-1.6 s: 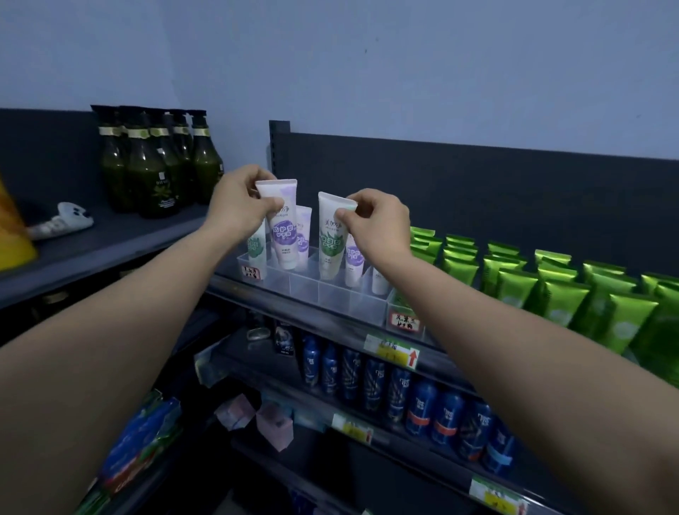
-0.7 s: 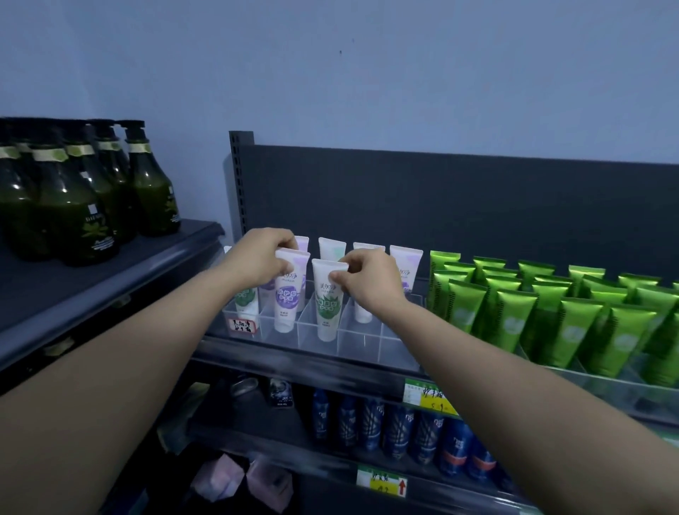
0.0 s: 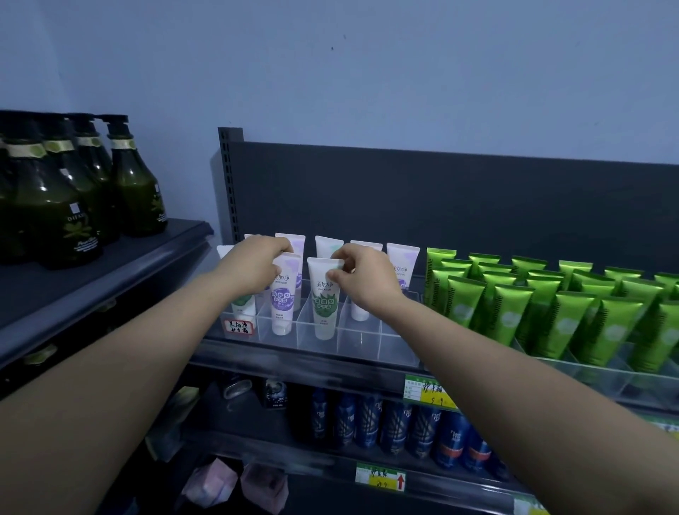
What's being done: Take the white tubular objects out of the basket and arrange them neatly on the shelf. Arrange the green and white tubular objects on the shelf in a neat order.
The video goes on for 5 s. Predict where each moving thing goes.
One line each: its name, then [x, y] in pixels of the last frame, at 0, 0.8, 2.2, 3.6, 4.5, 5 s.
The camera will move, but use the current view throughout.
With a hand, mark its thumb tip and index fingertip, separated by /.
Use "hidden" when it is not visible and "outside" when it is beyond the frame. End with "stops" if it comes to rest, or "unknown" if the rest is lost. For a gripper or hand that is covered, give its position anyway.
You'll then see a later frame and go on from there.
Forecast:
left hand: [276, 267]/[288, 254] [280, 270]/[286, 241] outside/[676, 346] outside outside outside
right hand: [331, 269]/[333, 258] [340, 268]/[334, 262] outside outside outside outside

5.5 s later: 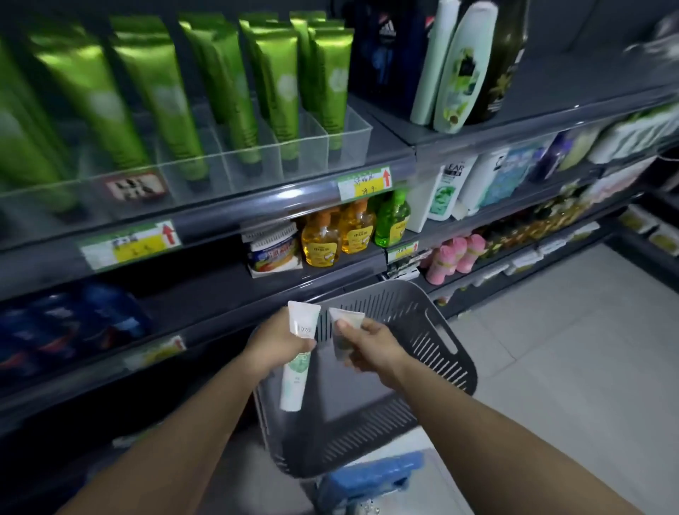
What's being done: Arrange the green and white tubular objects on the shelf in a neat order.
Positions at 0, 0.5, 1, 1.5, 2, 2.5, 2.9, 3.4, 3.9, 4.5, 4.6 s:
white tube with green label: [298, 356] [194, 346] outside hidden hidden outside outside outside outside outside outside
white tube with green label: [344, 332] [270, 347] [35, 385] outside hidden outside outside outside outside outside outside
left hand: [316, 343]/[310, 326] [191, 301]/[187, 287] outside unknown
right hand: [336, 325]/[340, 332] [249, 322]/[259, 303] outside unknown

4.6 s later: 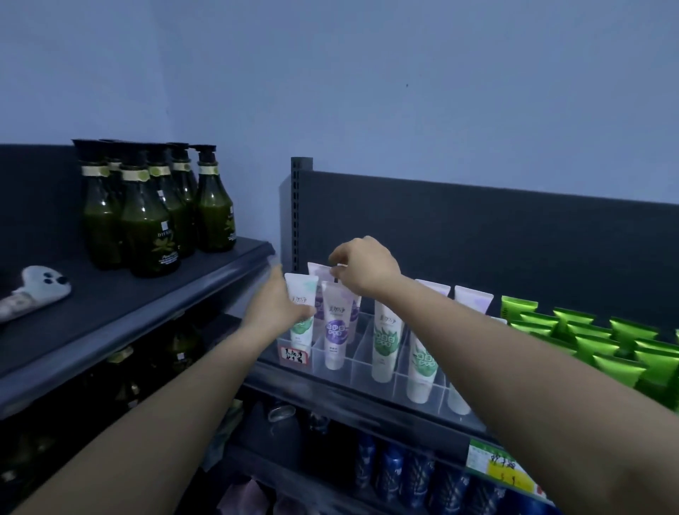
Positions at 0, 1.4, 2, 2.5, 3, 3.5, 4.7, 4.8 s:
left hand: [312, 311]/[285, 267] [314, 324]/[297, 305] [350, 333]/[328, 312] [350, 329]/[327, 321] [358, 330]/[332, 328] [357, 331]/[331, 325] [397, 345]/[382, 327] [398, 344]/[382, 327]
right hand: [332, 264]/[328, 258] [320, 267]/[322, 261] [360, 270]/[353, 271] [359, 273]/[354, 273] [363, 275]/[361, 276] [362, 279]/[358, 277] [402, 284]/[404, 283] [403, 283]/[404, 283]

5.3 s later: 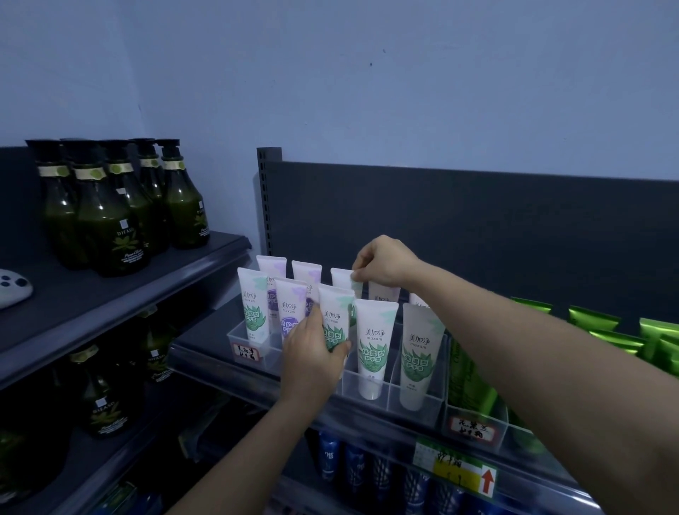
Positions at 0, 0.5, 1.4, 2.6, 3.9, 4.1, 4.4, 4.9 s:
white tube with green label: [373, 350] [373, 350] [379, 345] [393, 350] stops
left hand: [352, 341]/[327, 312] [383, 354]/[350, 327] [393, 353]/[368, 332] [433, 378]/[401, 341] [443, 369]/[403, 361] [445, 368]/[405, 361] [442, 366]/[403, 357] [437, 320]/[425, 312]
right hand: [352, 275]/[353, 276] [378, 284]/[381, 279] [391, 286]/[388, 283] [428, 286]/[423, 283] [434, 289]/[427, 288] [433, 292]/[428, 290] [432, 292]/[432, 290] [449, 277]/[449, 278]

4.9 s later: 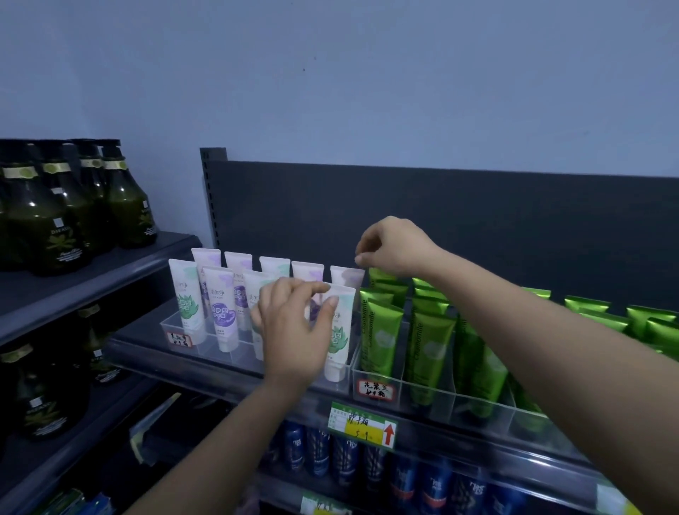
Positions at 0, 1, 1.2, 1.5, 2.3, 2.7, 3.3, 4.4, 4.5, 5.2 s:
left hand: [335, 292]/[329, 288] [386, 295]/[387, 290] [388, 282]/[386, 282] [375, 259]/[381, 255] [386, 272]/[385, 271] [387, 273]/[388, 272] [390, 270]/[390, 269] [396, 259]/[398, 261] [395, 259]/[397, 261] [430, 274]/[428, 273]
right hand: [355, 258]/[356, 259] [390, 306]/[392, 303] [390, 297]/[393, 299] [409, 272]/[401, 274] [396, 283]/[396, 281] [395, 281]/[395, 279] [389, 276]/[389, 272] [367, 300]/[376, 301] [368, 300]/[375, 301] [429, 285]/[433, 289]

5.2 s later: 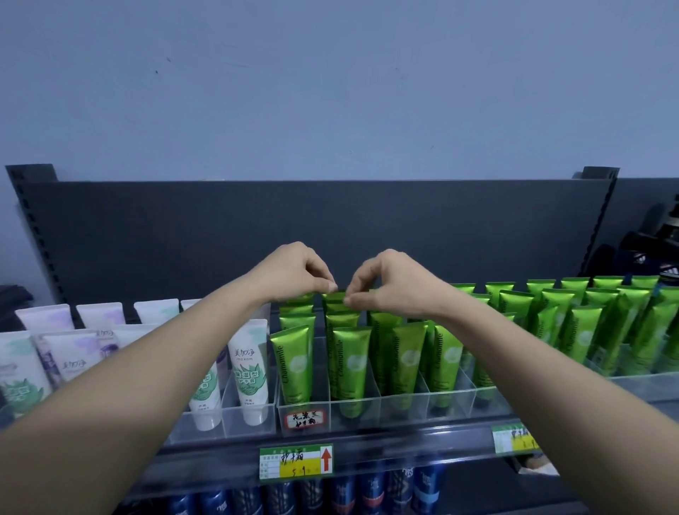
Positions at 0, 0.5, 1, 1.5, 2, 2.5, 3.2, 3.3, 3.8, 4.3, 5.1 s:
left hand: [339, 288]/[337, 287] [343, 317]/[343, 315] [319, 329]/[301, 320] [304, 346]/[293, 339] [338, 276]/[343, 277] [343, 283]/[342, 287] [343, 287]/[342, 288] [342, 289]/[342, 286] [342, 286]/[341, 285] [383, 289]/[383, 288] [393, 310]/[389, 310]
right hand: [342, 301]/[346, 304] [350, 336]/[353, 331] [341, 337]/[347, 332] [342, 340]/[347, 334] [360, 299]/[357, 301] [354, 297]/[347, 297] [343, 304]/[348, 305] [345, 317]/[348, 311] [349, 315]/[350, 312] [394, 298]/[391, 298] [409, 330]/[407, 321]

